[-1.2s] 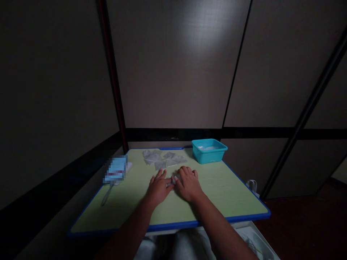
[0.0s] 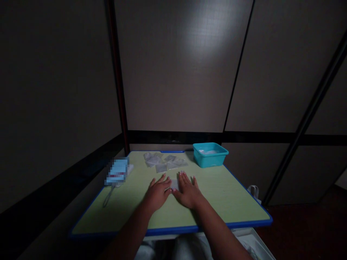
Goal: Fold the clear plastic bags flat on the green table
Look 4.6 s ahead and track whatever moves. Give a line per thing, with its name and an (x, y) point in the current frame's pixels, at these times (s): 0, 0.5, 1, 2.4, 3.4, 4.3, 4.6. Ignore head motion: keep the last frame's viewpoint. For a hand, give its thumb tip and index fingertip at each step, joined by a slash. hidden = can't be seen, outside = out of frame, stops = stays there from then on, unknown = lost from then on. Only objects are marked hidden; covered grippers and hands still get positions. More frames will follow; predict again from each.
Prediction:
small folded clear plastic bag: (174, 184) (175, 186) (178, 186) (177, 185) (177, 181) (183, 173) (186, 173)
left hand: (170, 189)/(174, 181) (173, 190)/(173, 181) (173, 191)/(175, 182) (180, 175)/(174, 181) (179, 175)/(179, 177) (182, 167)/(183, 168) (184, 170)/(185, 168)
right hand: (174, 188)/(179, 173) (179, 187)/(176, 176) (186, 182)/(183, 171) (184, 187)/(180, 175) (183, 181)/(184, 169) (188, 171)/(190, 175) (191, 169)/(192, 173)

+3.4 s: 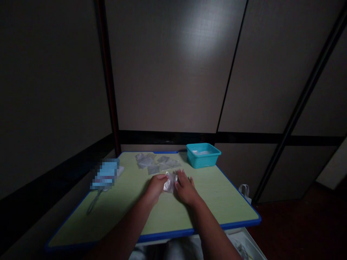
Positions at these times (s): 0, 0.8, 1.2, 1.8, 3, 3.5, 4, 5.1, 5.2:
small folded clear plastic bag: (169, 183) (175, 174) (178, 174) (203, 150) hidden hidden (202, 151) stops
left hand: (171, 177)/(171, 179) (174, 168)/(175, 169) (177, 172)/(178, 169) (167, 176)/(171, 168) (164, 174)/(164, 169) (159, 174)/(159, 167) stops
right hand: (176, 183)/(177, 171) (180, 173)/(182, 177) (184, 171)/(184, 174) (205, 143)/(207, 144) unknown

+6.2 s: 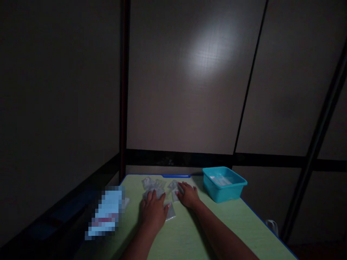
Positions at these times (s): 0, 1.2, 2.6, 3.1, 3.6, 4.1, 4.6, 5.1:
thin crinkled clear plastic bag: (177, 190) (174, 218) (172, 204) (177, 202) (175, 197) (177, 202) (180, 196) (181, 202)
left hand: (167, 204)/(165, 194) (174, 193)/(174, 198) (172, 190)/(170, 191) (181, 203)/(173, 206) (166, 185)/(170, 192) (172, 191)/(174, 191) (161, 186)/(162, 192) (167, 198)/(168, 191)
right hand: (178, 193)/(179, 184) (185, 189)/(187, 202) (183, 198)/(185, 201) (183, 195)/(183, 197) (188, 188)/(184, 192) (187, 189)/(188, 196) (197, 183)/(195, 189) (196, 184)/(193, 187)

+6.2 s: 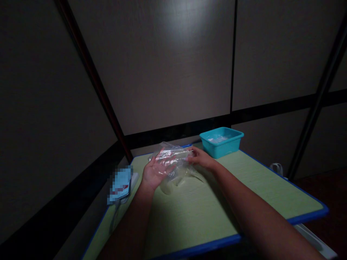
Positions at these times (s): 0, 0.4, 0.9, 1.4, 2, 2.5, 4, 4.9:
thin crinkled clear plastic bag: (173, 162) (174, 163) (172, 163) (175, 161) (175, 160) (176, 159) (185, 186) (191, 204)
left hand: (156, 155)/(164, 149) (156, 155)/(164, 149) (156, 155)/(163, 149) (155, 155)/(162, 149) (154, 155)/(160, 147) (153, 154)/(160, 147) (171, 168)/(174, 170) (178, 168)/(178, 169)
right hand: (187, 159)/(187, 152) (194, 144)/(193, 149) (189, 161)/(187, 157) (193, 147)/(195, 154) (197, 141)/(194, 148) (201, 140)/(200, 145) (200, 159)/(204, 141) (207, 187)/(201, 169)

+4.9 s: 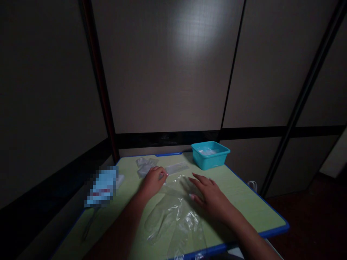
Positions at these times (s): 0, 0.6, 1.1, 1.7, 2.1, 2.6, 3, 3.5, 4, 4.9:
thin crinkled clear plastic bag: (176, 213) (179, 211) (182, 212) (183, 206) (183, 209) (185, 208) (188, 207) (189, 209) (191, 209) (185, 206)
left hand: (167, 175)/(167, 176) (170, 183)/(167, 171) (170, 179)/(170, 169) (215, 188)/(204, 176) (201, 187)/(195, 181) (182, 185)/(176, 177) (205, 189)/(197, 179) (190, 201)/(180, 188) (186, 202)/(173, 185) (179, 217)/(168, 193)
right hand: (193, 197)/(190, 178) (193, 211)/(196, 186) (192, 194)/(195, 176) (197, 200)/(193, 180) (196, 189)/(196, 176) (193, 192)/(196, 176) (197, 191)/(195, 177) (194, 190)/(195, 176) (193, 190)/(194, 176) (198, 183)/(199, 174)

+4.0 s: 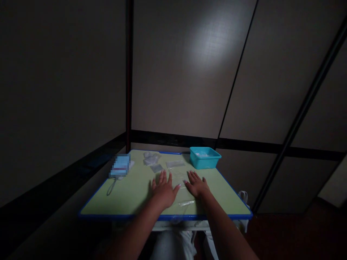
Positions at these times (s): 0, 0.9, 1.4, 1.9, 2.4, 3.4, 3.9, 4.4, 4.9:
left hand: (179, 184)/(171, 173) (172, 193)/(166, 179) (189, 203)/(191, 186) (181, 200)/(179, 179) (181, 206)/(179, 180) (181, 208)/(178, 179) unknown
right hand: (186, 181)/(188, 171) (190, 176)/(193, 171) (193, 185)/(193, 174) (189, 182)/(189, 172) (190, 191)/(189, 181) (192, 178)/(192, 172) (187, 184)/(186, 176) (192, 185)/(197, 176) (192, 186)/(197, 176)

